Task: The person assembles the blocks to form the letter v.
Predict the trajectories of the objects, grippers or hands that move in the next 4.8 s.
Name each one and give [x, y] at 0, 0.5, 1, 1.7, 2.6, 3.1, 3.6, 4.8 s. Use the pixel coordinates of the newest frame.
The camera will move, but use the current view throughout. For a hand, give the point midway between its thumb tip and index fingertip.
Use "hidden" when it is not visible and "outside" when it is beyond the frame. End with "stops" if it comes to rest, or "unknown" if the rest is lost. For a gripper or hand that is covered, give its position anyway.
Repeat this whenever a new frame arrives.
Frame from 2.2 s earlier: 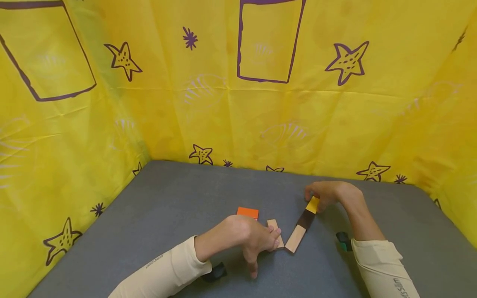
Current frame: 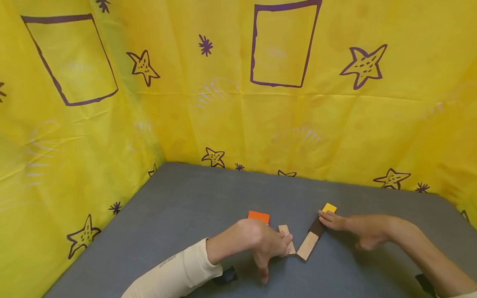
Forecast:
orange block: [259, 216] [259, 216] [259, 216] [259, 216] [259, 216] [258, 216] [255, 213] [274, 204]

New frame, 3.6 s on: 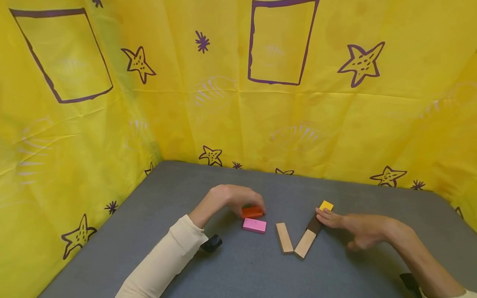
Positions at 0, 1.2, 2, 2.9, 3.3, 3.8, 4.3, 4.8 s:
orange block: [253, 212] [272, 202] [276, 211] [277, 214] stops
left hand: [252, 219] [274, 204] [277, 215] [274, 217] [277, 220] stops

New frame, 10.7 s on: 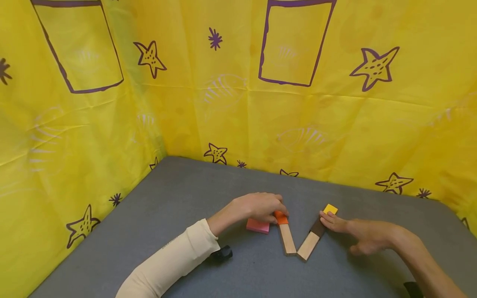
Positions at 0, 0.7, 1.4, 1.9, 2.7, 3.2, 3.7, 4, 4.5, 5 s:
pink block: [258, 226] [258, 226] [258, 226] [258, 226] [256, 222] [259, 216] [262, 210] [264, 207] [265, 204] [270, 201]
left hand: [281, 224] [281, 224] [279, 219] [257, 227] [253, 229] [255, 221] [259, 214] [262, 210] [265, 209] [270, 203]

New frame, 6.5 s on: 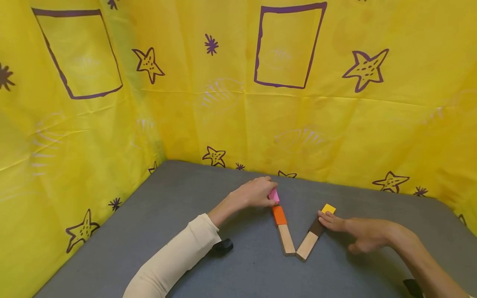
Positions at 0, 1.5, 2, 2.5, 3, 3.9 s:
left hand: [276, 197] [278, 208] stops

